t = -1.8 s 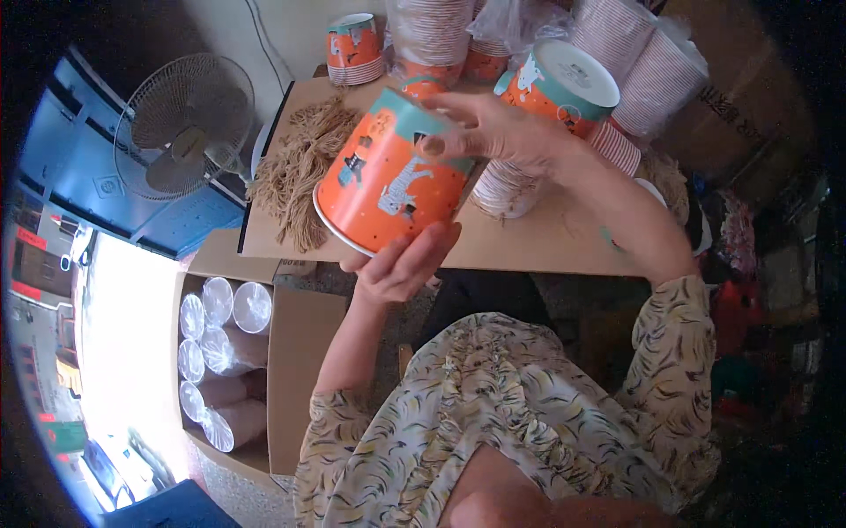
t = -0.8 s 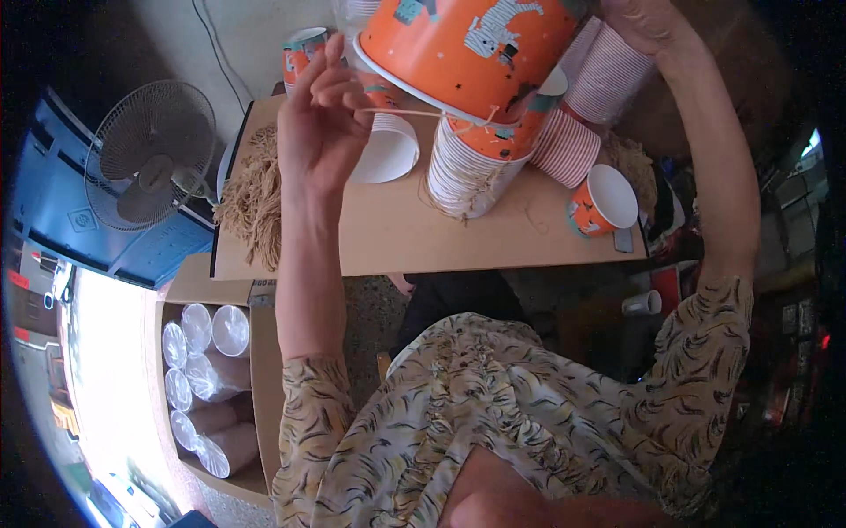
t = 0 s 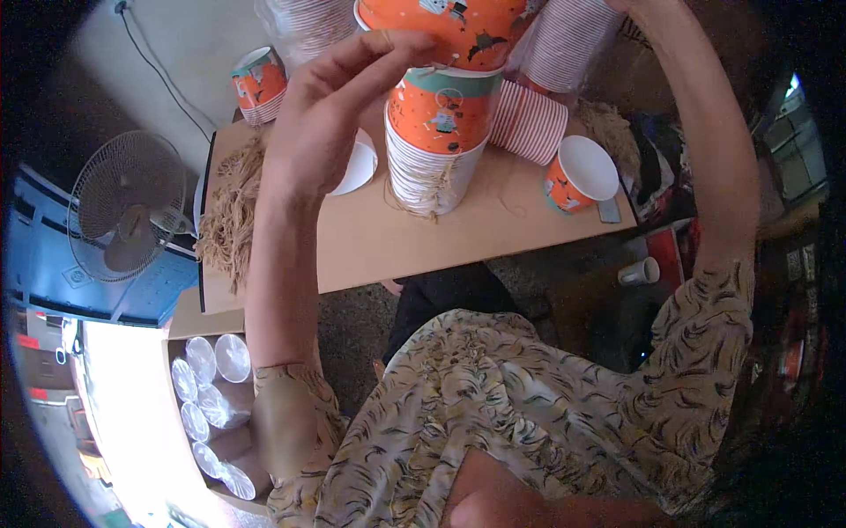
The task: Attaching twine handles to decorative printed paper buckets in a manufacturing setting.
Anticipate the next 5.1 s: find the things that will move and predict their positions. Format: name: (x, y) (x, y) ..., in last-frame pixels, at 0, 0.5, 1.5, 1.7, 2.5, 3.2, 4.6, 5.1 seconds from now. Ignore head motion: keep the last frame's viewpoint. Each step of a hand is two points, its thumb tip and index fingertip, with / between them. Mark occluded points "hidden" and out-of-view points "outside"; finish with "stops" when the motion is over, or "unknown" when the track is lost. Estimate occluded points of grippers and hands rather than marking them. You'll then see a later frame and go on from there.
orange printed paper bucket: (449, 24) (459, 34) (445, 95) (439, 100) (434, 89) (439, 87) (453, 88) (457, 82)
left hand: (396, 55)/(419, 41) (438, 88)/(435, 40) (409, 117)/(407, 92) (409, 126)/(406, 103) (373, 136)/(384, 136) (366, 97)/(380, 100) (390, 111)/(393, 90) (311, 175)/(296, 174)
right hand: outside outside (438, 61)/(456, 7) (435, 72)/(456, 10) (444, 92)/(454, 25) (453, 93)/(456, 29) (469, 145)/(494, 107) (444, 228)/(446, 215)

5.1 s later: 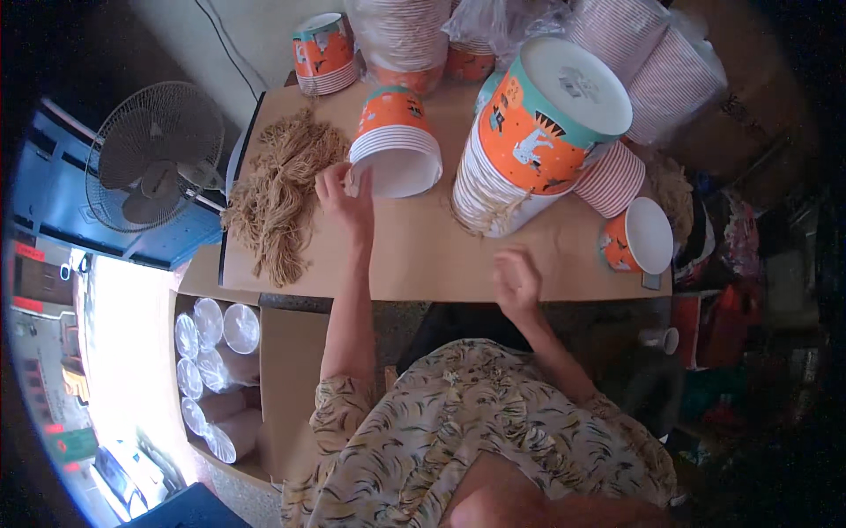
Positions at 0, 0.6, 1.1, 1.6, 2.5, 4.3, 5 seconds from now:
orange printed paper bucket: (397, 169) (389, 173) (389, 210) (381, 266) (435, 84) (700, 98) (692, 124)
left hand: (365, 171)/(349, 167) (349, 177)/(341, 175) (357, 209)/(347, 195) (385, 293)/(397, 279) (275, 217)/(328, 176) (524, 4)/outside outside
right hand: (496, 263)/(501, 250) (431, 184)/(436, 157) (436, 221)/(445, 214) (450, 240)/(433, 205) outside unknown

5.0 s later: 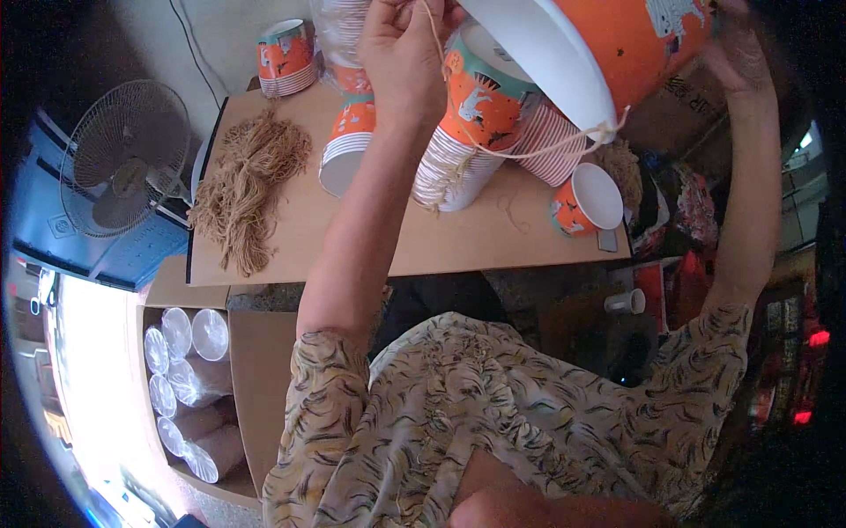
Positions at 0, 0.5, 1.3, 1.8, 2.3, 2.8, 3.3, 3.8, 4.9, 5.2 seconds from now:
orange printed paper bucket: (595, 53) (603, 64) (522, 29) (510, 39) (519, 51) (500, 69) (488, 83) (484, 96) (493, 84) (493, 84)
orange printed paper bucket: (341, 172) (341, 172) (341, 172) (341, 172) (341, 172) (341, 172) (341, 172) (341, 172) (341, 172) (358, 168)
left hand: outside outside (498, 5)/(496, 47) (511, 73)/(509, 93) (512, 94)/(517, 108) (483, 95)/(490, 109) (474, 97)/(470, 106) (462, 114)/(467, 124) (333, 193)/(329, 193) (326, 181)/(315, 186)

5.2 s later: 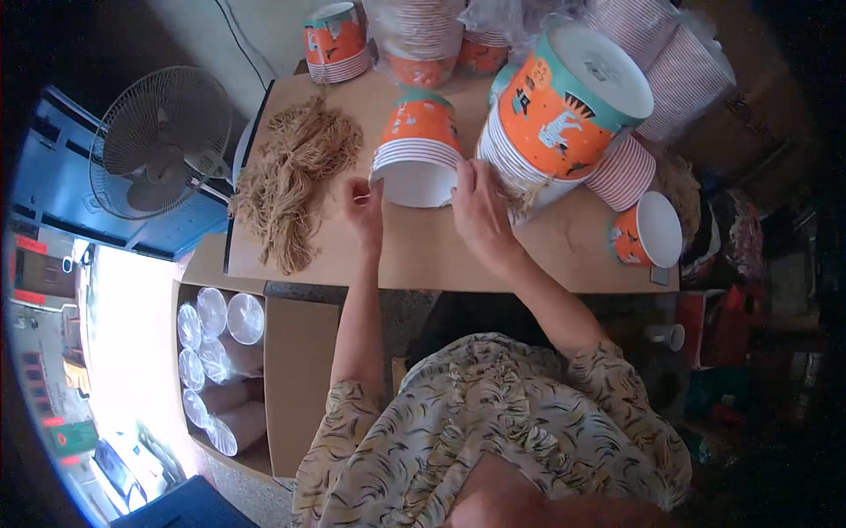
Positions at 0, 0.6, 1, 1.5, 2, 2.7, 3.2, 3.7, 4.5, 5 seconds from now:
orange printed paper bucket: (415, 180) (399, 182) (394, 243) (415, 210) (416, 291) (444, 150) (604, 209) outside (628, 16) (617, 15)
left hand: (378, 181)/(366, 184) (369, 189)/(358, 195) (358, 235)/(350, 245) (381, 193)/(371, 199) (368, 261)/(366, 284) (300, 164)/(297, 143) (323, 69)/(395, 36) (434, 99)/(452, 38) (528, 73)/outside (576, 77)/outside
right hand: (459, 190)/(459, 172) (444, 185)/(452, 175) (454, 245)/(456, 196) (441, 185)/(443, 144) (419, 191)/(411, 148) (597, 133)/outside (759, 306)/outside unknown

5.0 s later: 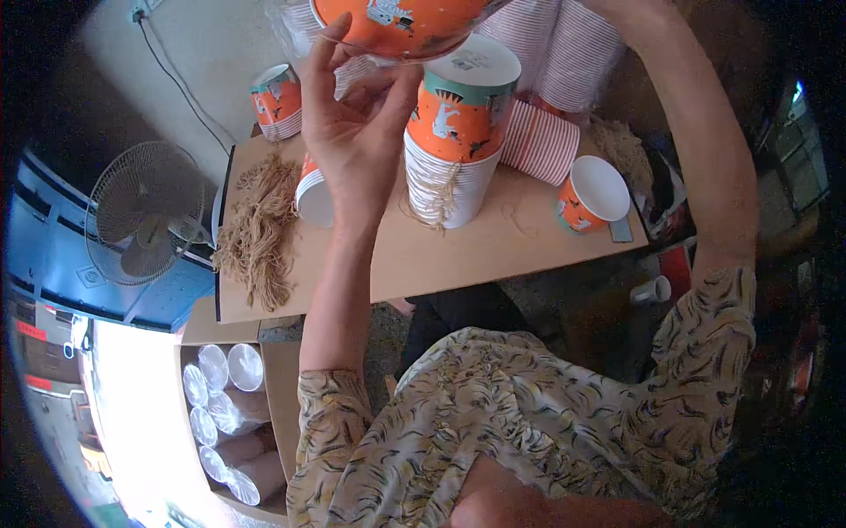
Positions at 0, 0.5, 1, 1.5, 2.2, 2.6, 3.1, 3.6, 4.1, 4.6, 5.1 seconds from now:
orange printed paper bucket: (397, 21) (472, 62) (458, 86) (457, 107) (460, 103) (476, 93) (470, 85) (458, 87) stops
orange printed paper bucket: (315, 202) (315, 202) (315, 202) (315, 202) (315, 202) (315, 202) (315, 202) (315, 202) (299, 181) (314, 192) (228, 256)
left hand: (411, 74)/(339, 19) (435, 92)/(428, 42) (420, 120)/(425, 81) (426, 148)/(430, 116) (417, 150)/(420, 128) (383, 141)/(383, 126) (421, 128)/(408, 109) (314, 218)/(304, 224) (315, 212)/(309, 218) (329, 233)/(325, 227) (316, 253)/(301, 223)

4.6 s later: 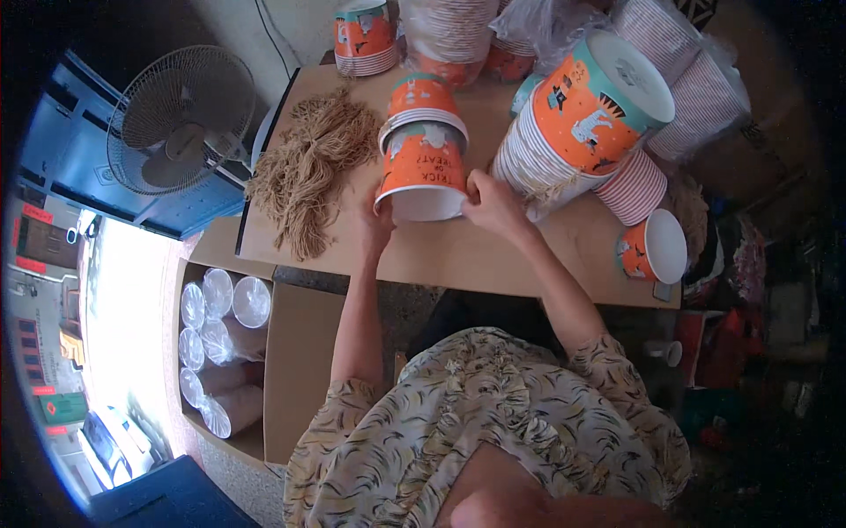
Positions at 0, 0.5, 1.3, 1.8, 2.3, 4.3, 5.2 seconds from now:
orange printed paper bucket: (423, 174) (437, 237) (502, 50) (545, 47) (666, 66) (697, 100) (681, 80)
left hand: (386, 194)/(383, 186) (381, 226)/(377, 191) (389, 136)/(433, 96) (480, 77)/(479, 110) (460, 75)/(465, 72) (510, 5)/(558, 2) outside
right hand: (463, 203)/(469, 190) (460, 172)/(453, 131) outside unknown

